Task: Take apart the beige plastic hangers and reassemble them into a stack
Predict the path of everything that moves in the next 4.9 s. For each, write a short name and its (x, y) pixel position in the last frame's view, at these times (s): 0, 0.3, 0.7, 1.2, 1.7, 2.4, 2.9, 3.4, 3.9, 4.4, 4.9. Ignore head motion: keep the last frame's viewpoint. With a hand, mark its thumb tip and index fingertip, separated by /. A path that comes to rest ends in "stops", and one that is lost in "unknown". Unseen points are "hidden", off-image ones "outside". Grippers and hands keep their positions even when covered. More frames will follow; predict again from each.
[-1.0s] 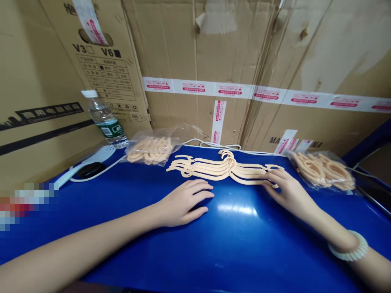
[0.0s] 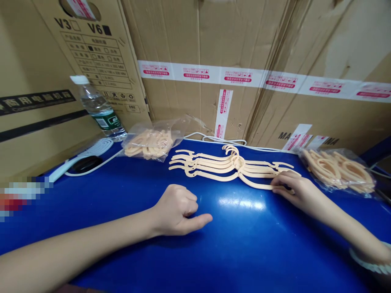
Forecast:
beige folding plastic hanger: (239, 173) (242, 167) (252, 150) (233, 168) (234, 173) (232, 171) (232, 208) (231, 206) (234, 204) (235, 204) (234, 212)
left hand: (209, 215)/(181, 216) (201, 190)/(193, 205) (200, 173)/(195, 164) (204, 185)/(207, 175) (203, 181)/(204, 174) (203, 179)/(200, 171) (210, 188)/(204, 171) (212, 200)/(217, 193) (217, 227)/(234, 200) (217, 227)/(232, 198) (218, 235)/(233, 202)
right hand: (272, 186)/(274, 189) (278, 187)/(281, 188) (283, 180)/(280, 173) (275, 191)/(265, 186) unknown

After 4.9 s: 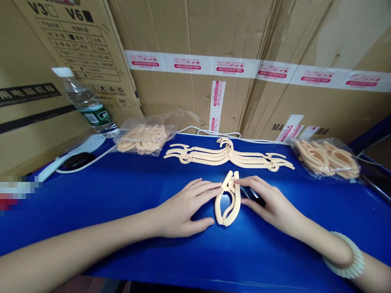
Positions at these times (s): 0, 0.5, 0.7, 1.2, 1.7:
beige folding plastic hanger: (228, 200) (227, 199) (225, 197) (223, 190) (222, 191)
left hand: (212, 221)/(226, 190) (211, 211)/(217, 206) (210, 209)/(217, 204) (207, 204)/(217, 197) (205, 202)/(216, 197)
right hand: (242, 198)/(232, 182) (248, 207)/(234, 203) (247, 208)/(230, 198) (246, 209)/(229, 190) (245, 212)/(228, 190)

